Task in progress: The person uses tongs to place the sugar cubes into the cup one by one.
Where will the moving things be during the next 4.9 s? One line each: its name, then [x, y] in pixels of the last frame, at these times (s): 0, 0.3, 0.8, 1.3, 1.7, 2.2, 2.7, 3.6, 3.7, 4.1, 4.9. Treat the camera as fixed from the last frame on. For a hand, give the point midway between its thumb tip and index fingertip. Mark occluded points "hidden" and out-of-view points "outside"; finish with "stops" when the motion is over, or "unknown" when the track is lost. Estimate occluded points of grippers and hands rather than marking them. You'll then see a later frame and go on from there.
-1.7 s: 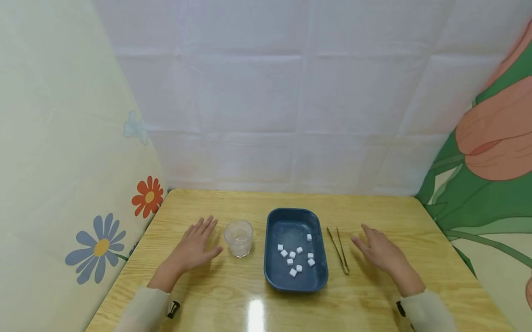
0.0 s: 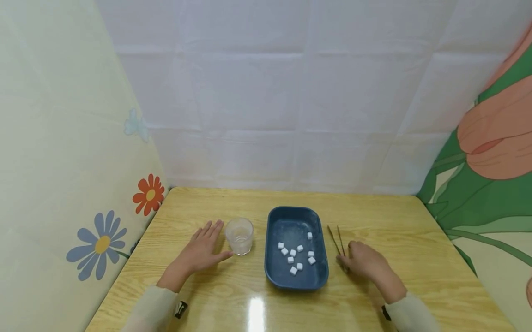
metal tongs: [339, 248] [339, 248] [339, 248] [339, 247] [339, 247] [339, 246] [338, 242] [344, 229] [345, 229] [347, 224] [343, 227]
right hand: [347, 260] [346, 263] [345, 262] [343, 260] [343, 257] [343, 256] [347, 256] [355, 241] [357, 240] [356, 229] [351, 232]

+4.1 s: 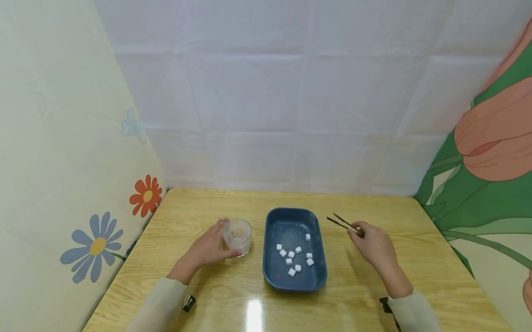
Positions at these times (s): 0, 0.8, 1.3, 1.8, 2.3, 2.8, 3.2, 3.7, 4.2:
metal tongs: [346, 225] [341, 228] [335, 232] [325, 237] [321, 238] [320, 240] [318, 239] stops
right hand: [354, 230] [349, 233] [340, 237] [332, 243] [327, 245] stops

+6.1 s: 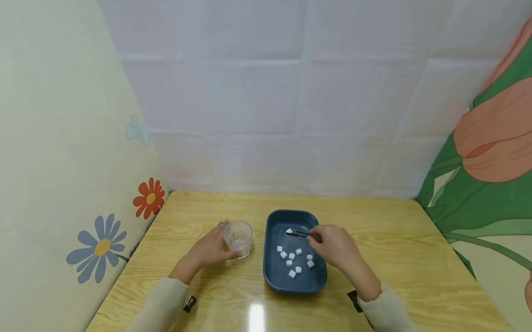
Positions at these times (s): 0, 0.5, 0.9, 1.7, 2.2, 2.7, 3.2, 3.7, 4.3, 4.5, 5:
metal tongs: [303, 234] [289, 233] [275, 233] [258, 234] [250, 236] [245, 237] [242, 238] [241, 239] [247, 232] [253, 227] [270, 218]
white sugar cube: [289, 231] [275, 230] [261, 231] [244, 233] [238, 236] [236, 238] [235, 240] hidden hidden hidden hidden
right hand: [310, 240] [296, 239] [281, 240] [263, 239] [257, 242] [252, 243] [252, 245] [251, 245] [253, 237] [257, 231] [274, 222]

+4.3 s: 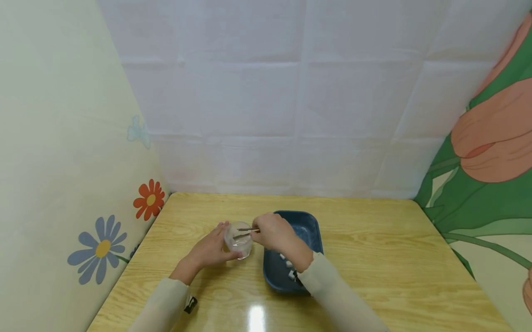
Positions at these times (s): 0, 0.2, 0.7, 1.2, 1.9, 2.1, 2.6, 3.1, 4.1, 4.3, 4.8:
metal tongs: [247, 232] [253, 228] [270, 219] [278, 221] [288, 230] [289, 232] [290, 240] [291, 245] stops
right hand: [253, 237] [257, 231] [274, 222] [283, 224] [295, 233] [296, 236] [298, 244] [298, 248] stops

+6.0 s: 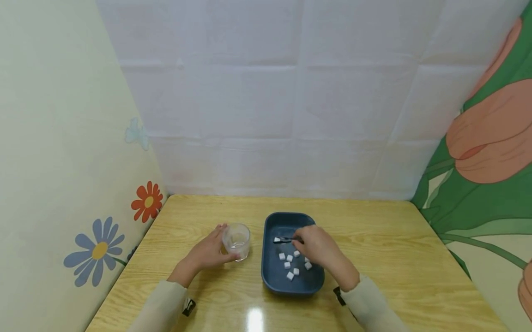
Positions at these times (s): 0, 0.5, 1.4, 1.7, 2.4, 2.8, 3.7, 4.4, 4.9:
metal tongs: [287, 240] [285, 238] [277, 232] [274, 232] [263, 231] [257, 231] [247, 236] [245, 239] [243, 239]
white sugar cube: [277, 240] [275, 237] [265, 232] [262, 231] [251, 231] [244, 231] [233, 236] [232, 239] hidden
right hand: [293, 245] [291, 242] [282, 237] [279, 236] [267, 235] [262, 236] [251, 240] stops

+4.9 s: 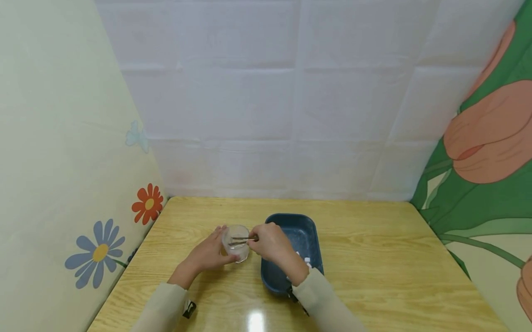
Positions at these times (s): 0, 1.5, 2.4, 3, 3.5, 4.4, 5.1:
metal tongs: [243, 240] [282, 226] [295, 243] [295, 250] [295, 254] stops
right hand: [248, 244] [288, 232] [301, 249] [302, 254] [302, 258] stops

